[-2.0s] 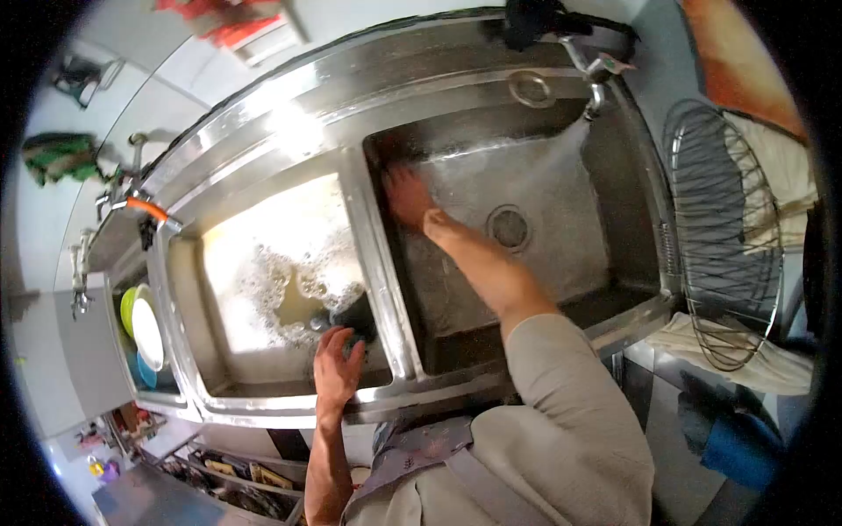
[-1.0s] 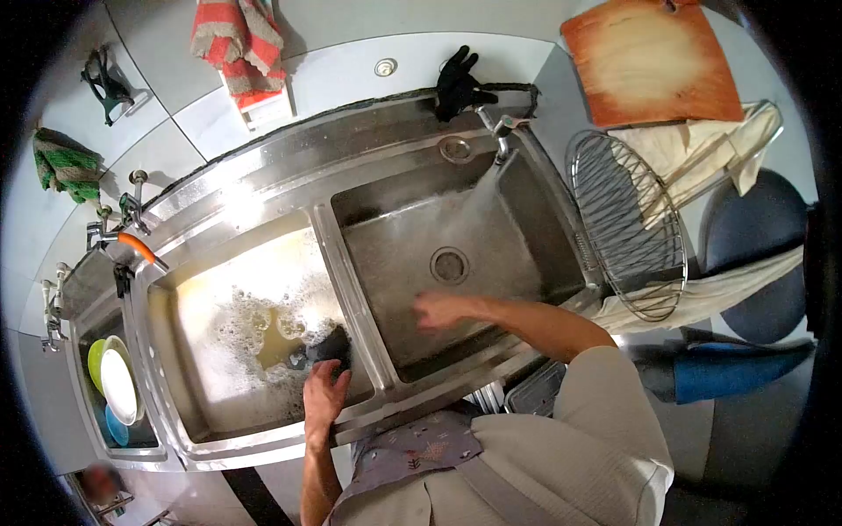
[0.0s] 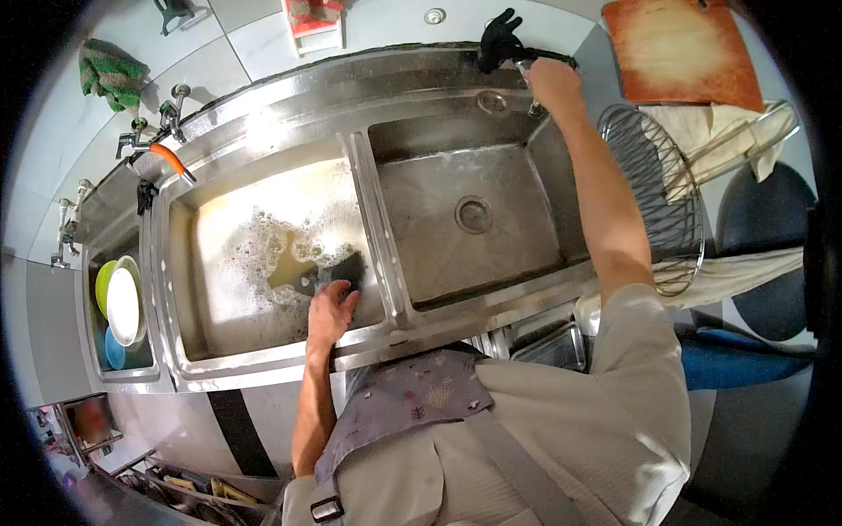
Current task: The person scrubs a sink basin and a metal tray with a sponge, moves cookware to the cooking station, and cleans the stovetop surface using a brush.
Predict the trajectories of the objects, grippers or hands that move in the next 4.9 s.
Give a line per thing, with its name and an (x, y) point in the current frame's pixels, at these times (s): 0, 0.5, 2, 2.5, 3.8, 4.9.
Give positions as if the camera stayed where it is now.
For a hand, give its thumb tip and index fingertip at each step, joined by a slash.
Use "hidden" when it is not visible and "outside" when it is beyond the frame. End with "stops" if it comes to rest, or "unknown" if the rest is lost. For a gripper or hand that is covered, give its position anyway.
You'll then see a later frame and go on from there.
left hand: (355, 295)/(347, 286) (357, 296)/(349, 288) (360, 296)/(351, 289) (357, 297)/(349, 292) (363, 303)/(365, 297) (219, 402)/(226, 407)
right hand: (533, 73)/(539, 73) (471, 202)/(471, 188) (499, 209)/(504, 200) (480, 168)/(488, 165) (492, 250)/(513, 229) (460, 328)/(468, 315)

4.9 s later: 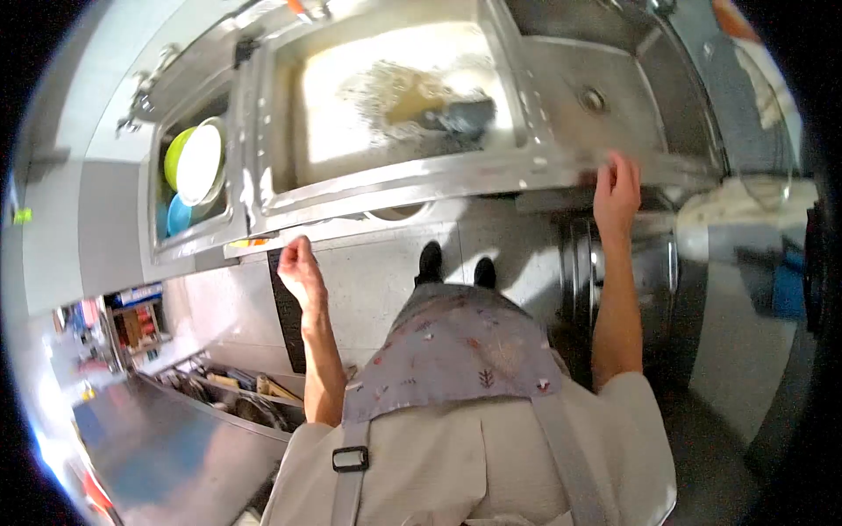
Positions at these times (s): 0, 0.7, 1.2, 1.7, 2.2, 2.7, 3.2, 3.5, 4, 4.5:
small steel tray: (647, 269) (647, 269) (647, 269) (647, 269) (645, 267) (632, 251) (427, 157) (392, 118) (357, 91) (357, 91)
dark grey scouring cloth: (463, 118) (463, 118) (463, 118) (463, 118) (463, 118) (463, 118) (463, 118) (463, 118) (463, 118) (441, 114)
left hand: (303, 238)/(310, 245) (312, 345)/(317, 344) (315, 312)/(320, 310) (357, 320)/(359, 320) (395, 296)/(397, 297) (370, 309)/(372, 311) (339, 347)/(341, 350) (334, 372)/(336, 376) (329, 328)/(326, 328) (327, 322)/(322, 323)
right hand: (603, 165)/(611, 154) (455, 169)/(446, 157) (539, 226)/(540, 214) (617, 320)/(615, 319) (623, 300)/(620, 302) (598, 309)/(600, 307) (458, 228)/(462, 224) (403, 144)/(408, 146) (380, 129)/(389, 125) (448, 88)/(457, 76)

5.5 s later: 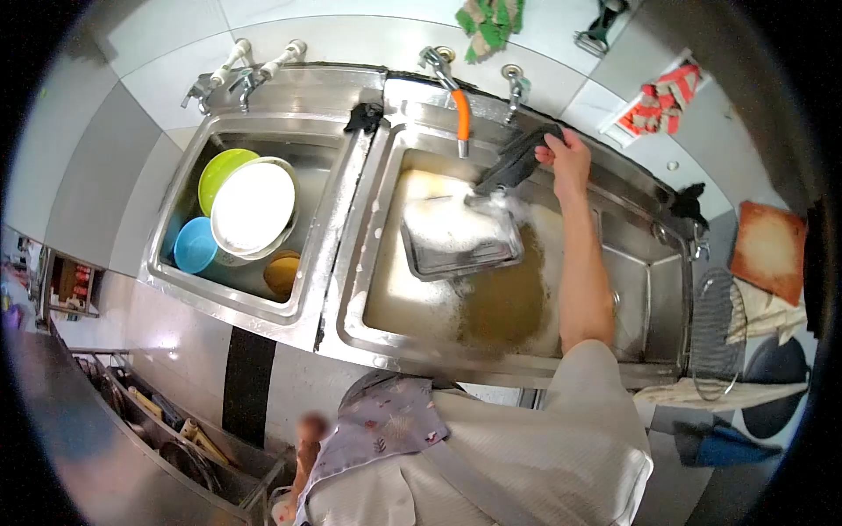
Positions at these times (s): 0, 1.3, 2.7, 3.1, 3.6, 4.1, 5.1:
dark grey scouring cloth: (518, 158) (450, 193) (418, 123) (418, 123) (418, 123) (418, 123) hidden
left hand: (321, 413)/(323, 415) (314, 413)/(317, 413) (346, 446)/(349, 445) (357, 479)/(358, 477) (339, 499)/(341, 499) (267, 472)/(269, 471) (115, 369)/(118, 369)
right hand: (547, 134)/(550, 126) (469, 167)/(465, 156) (371, 187)/(369, 181) (237, 327)/(229, 323) (218, 419)/(211, 416) (142, 365)/(141, 362) (77, 302)/(78, 300)

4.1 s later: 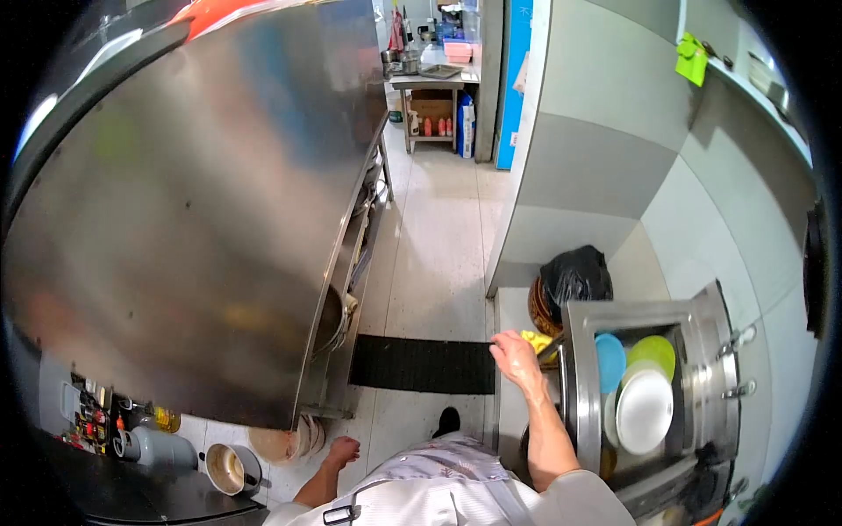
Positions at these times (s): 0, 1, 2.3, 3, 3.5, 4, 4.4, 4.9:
left hand: (358, 445)/(359, 445) (400, 217)/(400, 221) (411, 128)/(411, 132) (400, 115)/(400, 118) (420, 76)/(420, 79) (396, 77)/(396, 79) (382, 74)/(382, 77) (390, 71)/(389, 78)
right hand: (495, 347)/(494, 340) (471, 165)/(471, 165) (459, 101)/(461, 105) (448, 75)/(453, 79) (455, 69)/(456, 71) (454, 74)/(455, 75) (447, 73)/(451, 73) (421, 67)/(423, 69)

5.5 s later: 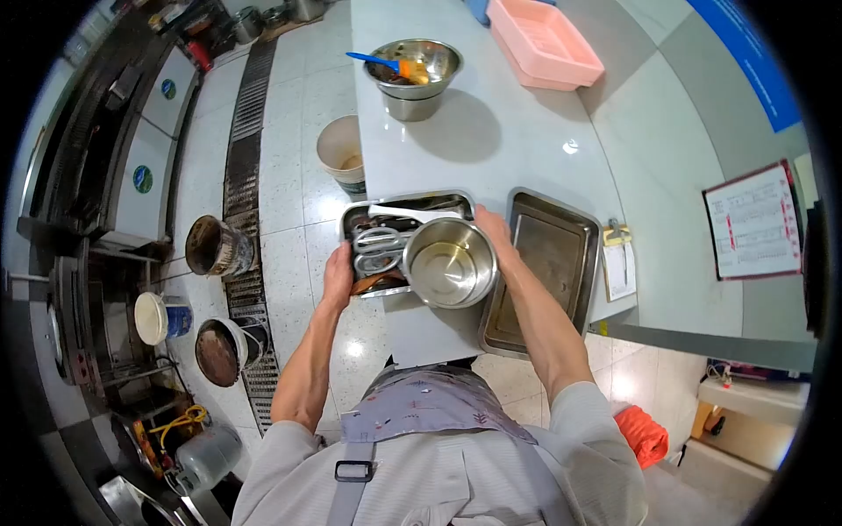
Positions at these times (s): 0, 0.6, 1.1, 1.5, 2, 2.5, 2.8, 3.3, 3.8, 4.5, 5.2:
steel tray of utensils: (405, 243) (470, 242) (540, 256) (544, 254) (544, 248) stops
empty steel pot: (450, 263) (520, 276) (582, 285) (583, 282) (586, 281) (603, 286) stops
steel pot with oil and spoon: (413, 104) (413, 104) (413, 104) (413, 104) (413, 104) (413, 104) (413, 104) (413, 104) (415, 86) (459, 285) (520, 319)
steel colander bowl with blue brush: (413, 68) (413, 68) (413, 68) (413, 68) (413, 68) (413, 68) (413, 68) (452, 33) (608, 136) (664, 332) (624, 379)
left hand: (340, 243)/(354, 250) (405, 230)/(418, 237) (498, 224)/(481, 238) (504, 222)/(485, 237) (509, 223)/(489, 236) (434, 196)/(429, 214) (352, 221)/(354, 232) (336, 186)/(337, 197) (399, 101)/(407, 108) (423, 288)/(420, 295) (504, 323)/(495, 331)
right hand: (470, 220)/(478, 217) (539, 230)/(546, 227) (593, 254)/(595, 253) (592, 250)/(598, 252) (607, 256)/(601, 255) (618, 171)/(608, 166) (436, 74)/(449, 94) (477, 67)/(471, 72) (637, 201)/(630, 201) (660, 387)/(657, 378) (622, 424)/(620, 415)

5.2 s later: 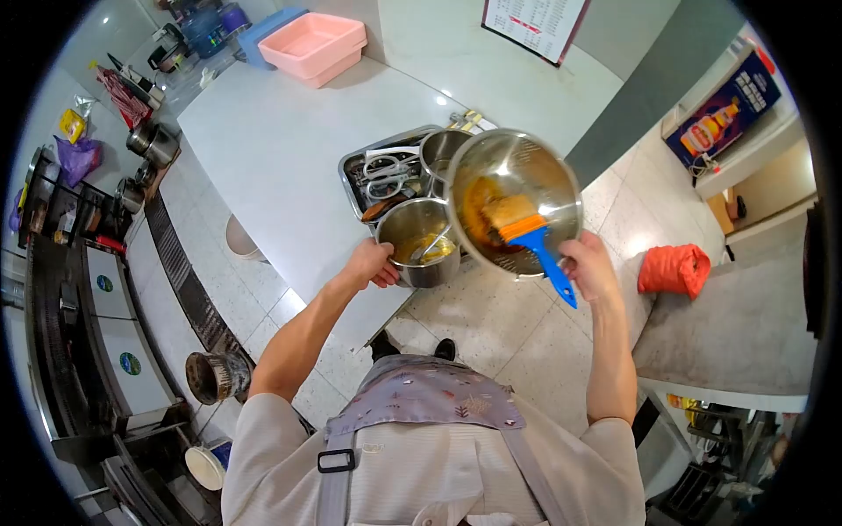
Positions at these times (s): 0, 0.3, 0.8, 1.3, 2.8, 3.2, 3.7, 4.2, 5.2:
large steel baking tray: (401, 210) (401, 210) (401, 210) (401, 210) (414, 199) (416, 199) (436, 212) (470, 226) (616, 316)
steel tray of utensils: (392, 178) (392, 178) (392, 178) (392, 178) (412, 150) (424, 155) (460, 180) (497, 198) (648, 305)
empty steel pot: (445, 158) (445, 158) (445, 158) (486, 156) (482, 224) (477, 235) (488, 265) (504, 283) (602, 371)
steel pot with oil and spoon: (420, 242) (417, 270) (421, 257) (421, 257) (414, 252) (404, 256) (412, 270) (431, 274) (566, 325)
steel colander bowl with blue brush: (514, 204) (429, 218) (401, 200) (406, 186) (399, 194) (399, 191) (414, 199) (439, 205) (610, 283)
left hand: (392, 251)/(395, 264) (375, 234)/(384, 249) (329, 204)/(346, 210) (366, 194)/(362, 192) (352, 183)/(356, 181) (358, 191)/(364, 180) (378, 213)/(386, 201) (410, 218)/(409, 199) (598, 276)/(601, 261)
right hand: (564, 244)/(556, 238) (484, 241)/(481, 243) (514, 168)/(513, 183) (504, 171)/(499, 171) (498, 220)/(493, 210) (492, 236)/(488, 223) (503, 263)/(503, 254) (520, 283)/(523, 273) (610, 382)/(614, 376)

